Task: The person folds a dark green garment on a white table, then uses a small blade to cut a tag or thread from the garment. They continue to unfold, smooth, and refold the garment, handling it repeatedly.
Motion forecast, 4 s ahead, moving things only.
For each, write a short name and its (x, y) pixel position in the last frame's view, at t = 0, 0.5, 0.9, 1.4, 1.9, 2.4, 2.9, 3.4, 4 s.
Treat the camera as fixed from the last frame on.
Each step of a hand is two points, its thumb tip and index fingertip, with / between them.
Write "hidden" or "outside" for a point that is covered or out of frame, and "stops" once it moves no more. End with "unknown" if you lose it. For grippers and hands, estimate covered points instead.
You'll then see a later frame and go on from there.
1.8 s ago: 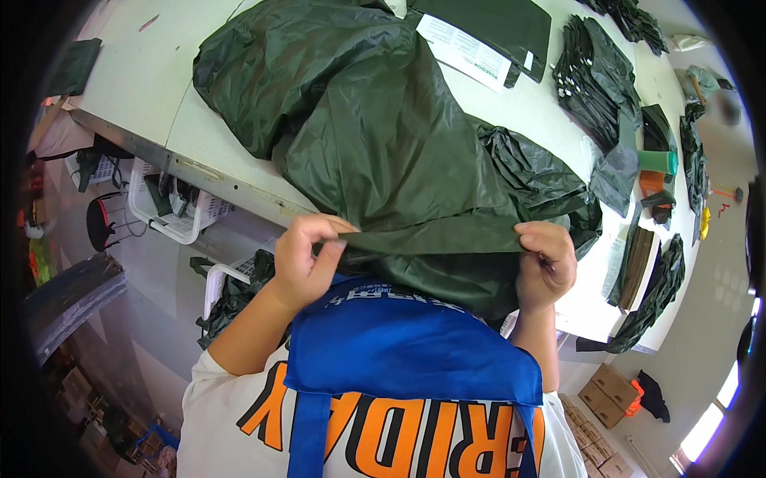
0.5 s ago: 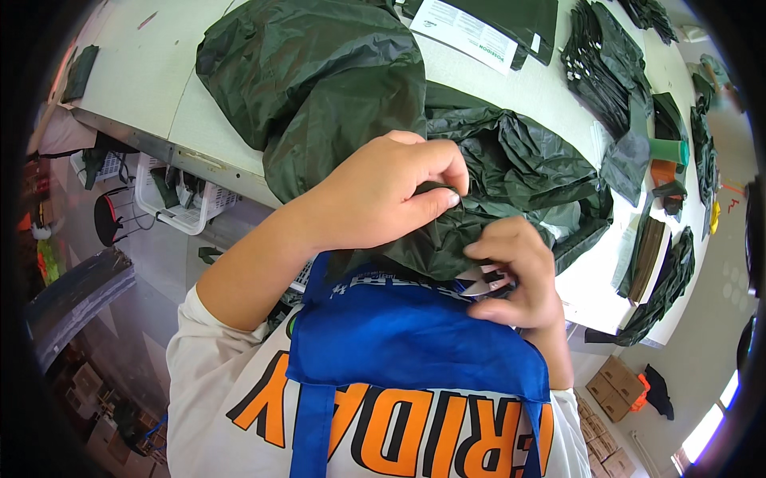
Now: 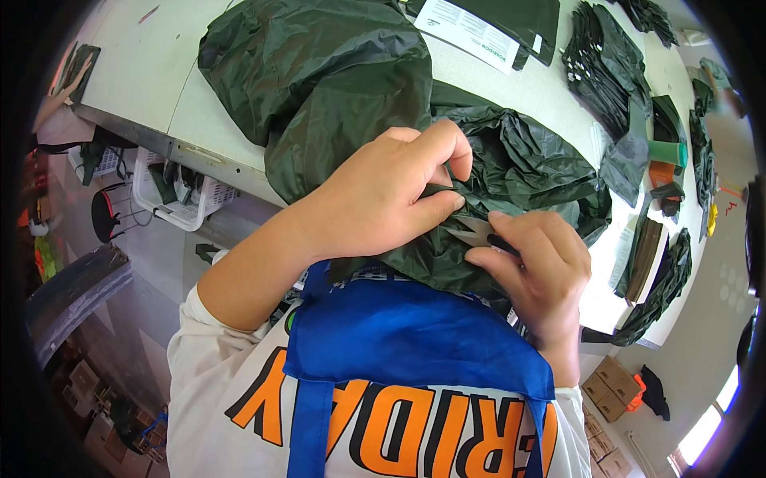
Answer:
dark green raincoat: (383, 114) (412, 146) (401, 148) (421, 141) (414, 126) (414, 96) (413, 128) (417, 134) (422, 139)
small metal thread snips: (481, 233) (548, 141) (528, 122) (495, 128) (458, 136) (599, 82) (606, 139) (607, 162) (512, 276)
left hand: (454, 202)/(454, 173) (363, 208)/(380, 179) (347, 149)/(359, 117) (314, 108)/(323, 74) (411, 155)/(408, 134) (399, 113)/(405, 88) (359, 129)/(413, 118) (360, 135)/(422, 126) (335, 176)/(272, 122)
right hand: (475, 255)/(500, 223) (522, 135)/(540, 117) (527, 127)/(532, 123) (599, 148)/(605, 142) (461, 134)/(456, 124) (578, 98)/(563, 93) (582, 142)/(577, 132) (572, 160)/(573, 154) (496, 235)/(496, 223)

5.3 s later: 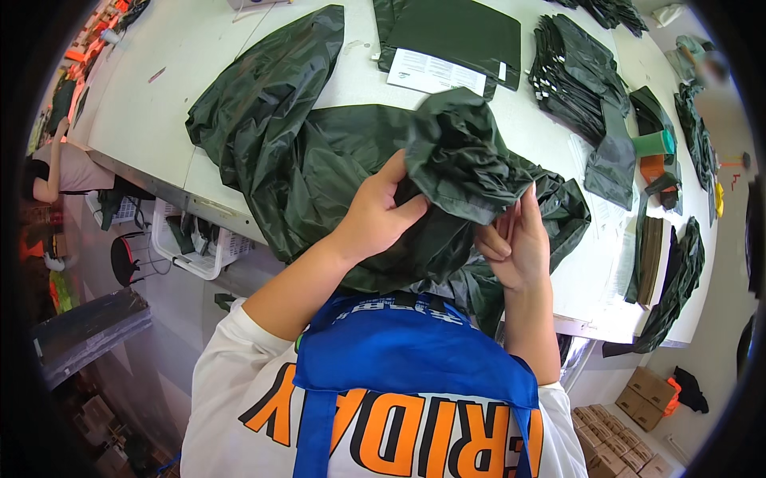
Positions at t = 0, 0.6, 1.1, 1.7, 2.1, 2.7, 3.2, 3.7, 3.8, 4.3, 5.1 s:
dark green raincoat: (371, 149) (347, 166) (350, 168) (347, 170) (348, 168) (346, 170) (350, 171) (354, 166) (352, 167) (360, 168) (382, 163)
small metal thread snips: (522, 201) (517, 187) (492, 266) (490, 238) (533, 240) (491, 264) (508, 262) (563, 240) (536, 240) (481, 237) (533, 206)
left hand: (424, 203)/(433, 162) (388, 192)/(429, 200) (417, 198)/(444, 201) (407, 190)/(436, 191) (398, 194)/(442, 202) (423, 212)/(439, 219) (419, 208)/(429, 218) (412, 195)/(419, 210) (410, 195)/(418, 211) (416, 197)/(426, 210) (363, 178)/(424, 190)
right hand: (527, 186)/(501, 189) (510, 188)/(499, 193) (454, 234)/(466, 216) (471, 251)/(500, 225) (497, 262)/(529, 214) (450, 244)/(468, 227) (474, 240)/(473, 233) (532, 244)/(512, 224) (526, 257)/(516, 220) (459, 252)/(485, 217) (520, 211)/(480, 205)

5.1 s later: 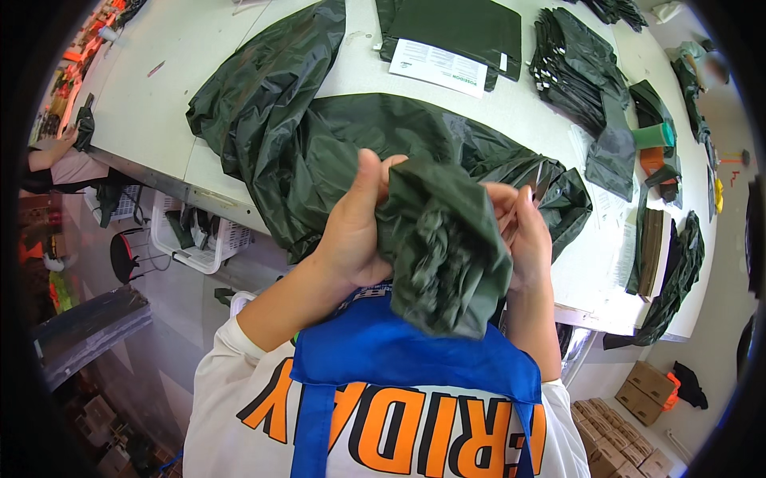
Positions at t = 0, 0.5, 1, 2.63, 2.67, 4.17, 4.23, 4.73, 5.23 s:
dark green raincoat: (389, 143) (379, 142) (389, 176) (407, 177) (413, 170) (353, 188) (347, 189) (351, 185) (338, 139)
small metal thread snips: (537, 188) (553, 235) (531, 182) (411, 261) (409, 262) (373, 100) (365, 108) (367, 87) (320, 180)
left hand: (372, 155)/(432, 168) (403, 209)/(427, 191) (263, 74)/(243, 33) (294, 200)/(295, 145) (313, 198)/(313, 146) (223, 242)/(245, 215) (217, 234)/(233, 212) (250, 169)/(245, 141) (279, 236)/(264, 154)
right hand: (525, 192)/(486, 187) (497, 227)/(504, 226) (522, 187)/(531, 159) (406, 266)/(412, 266) (403, 266)/(409, 266) (366, 117)/(367, 120) (352, 130)/(354, 132) (350, 112)/(352, 105) (306, 183)/(280, 178)

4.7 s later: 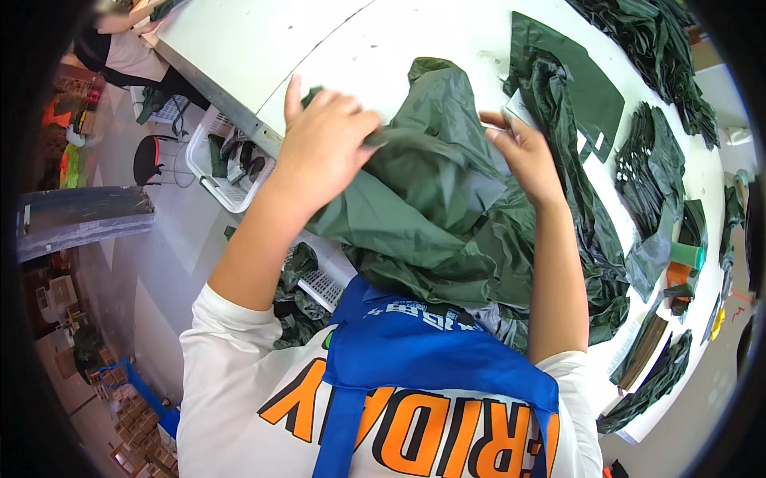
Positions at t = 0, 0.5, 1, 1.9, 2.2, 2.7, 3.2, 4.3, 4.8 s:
dark green raincoat: (461, 209) (494, 174) (412, 191) (443, 197) (475, 193) (486, 194) (505, 205) (474, 161) (449, 156)
small metal thread snips: (505, 123) (459, 202) (487, 151) hidden hidden hidden hidden (548, 188) (534, 174)
left hand: (370, 147)/(380, 117) (393, 236)/(410, 147) (278, 200)/(329, 157) (347, 208)/(353, 174) (360, 260)/(363, 260) (370, 270)/(385, 231) (263, 45)/(276, 34) (510, 191)/(519, 178) (508, 197)/(497, 189)
right hand: (485, 140)/(480, 130) (438, 196)/(422, 181) (458, 156)/(453, 115) (594, 262)/(594, 238) (658, 267)/(664, 247) (512, 296)/(526, 278) (553, 373)/(550, 363) (552, 193)/(533, 150) (516, 185)/(510, 173)

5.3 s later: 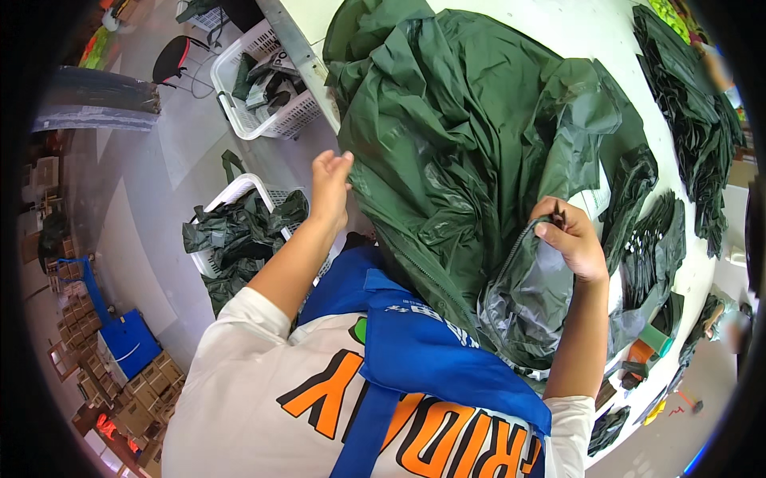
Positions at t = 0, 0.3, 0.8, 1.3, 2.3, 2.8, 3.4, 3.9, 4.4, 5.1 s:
dark green raincoat: (467, 179) (462, 166) (467, 163) (476, 164) (480, 178) (517, 209) (572, 252) (535, 231) (525, 206) (546, 227)
small metal thread snips: (558, 217) (514, 216) (503, 207) (496, 223) (513, 246) (525, 246) (661, 346) (576, 361) stops
left hand: (349, 156)/(335, 155) (407, 174)/(393, 145) (442, 203)/(449, 183) (454, 202)/(459, 196) (471, 242)/(474, 241) (489, 260)/(466, 232) outside (451, 48)/(485, 36) (440, 26)/(478, 14) (473, 76)/(523, 63)
right hand: (536, 230)/(537, 228) (489, 232)/(490, 226) (473, 220)/(471, 214) (468, 228)/(466, 216) (502, 263)/(514, 253) (528, 249)/(536, 229) (656, 328)/(656, 326) (568, 334)/(582, 351) (536, 324)/(575, 320) (536, 250)/(530, 236)

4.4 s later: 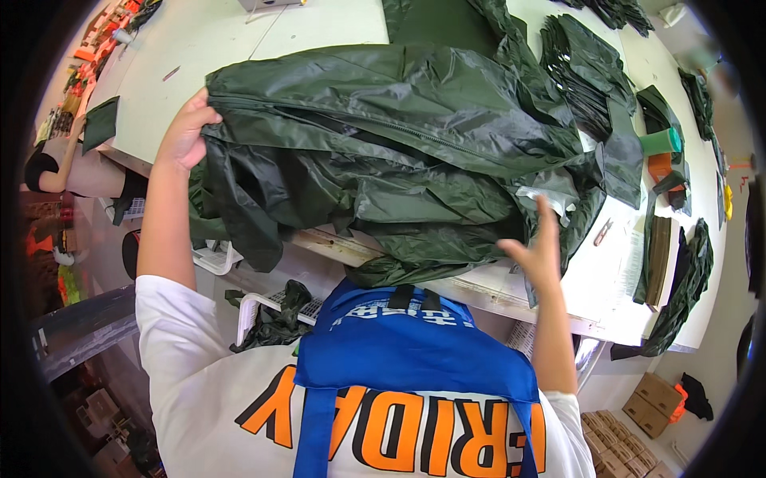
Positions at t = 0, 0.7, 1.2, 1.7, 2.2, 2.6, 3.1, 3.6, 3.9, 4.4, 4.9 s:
dark green raincoat: (395, 155) (384, 159) (365, 128) (363, 134) (407, 171) (410, 164) (415, 168) (426, 175) (412, 174) (409, 174) (400, 176)
left hand: (216, 117)/(233, 82) (236, 132)/(263, 85) (277, 142)/(282, 121) (183, 72)/(199, 28) (212, 123)/(199, 102) (455, 212)/(459, 193) (462, 221)/(459, 214) (397, 194)/(395, 182) (365, 182)/(364, 175) (362, 175)/(357, 168) (362, 174)/(356, 164)
right hand: (516, 233)/(550, 198) (402, 181)/(399, 174) (327, 150)/(328, 160) (530, 230)/(532, 236) (543, 260)/(550, 270) (523, 242)/(528, 232) (526, 246)/(533, 241) (557, 244)/(563, 240) (453, 199)/(455, 189) (446, 205)/(454, 203) (452, 205)/(460, 202)

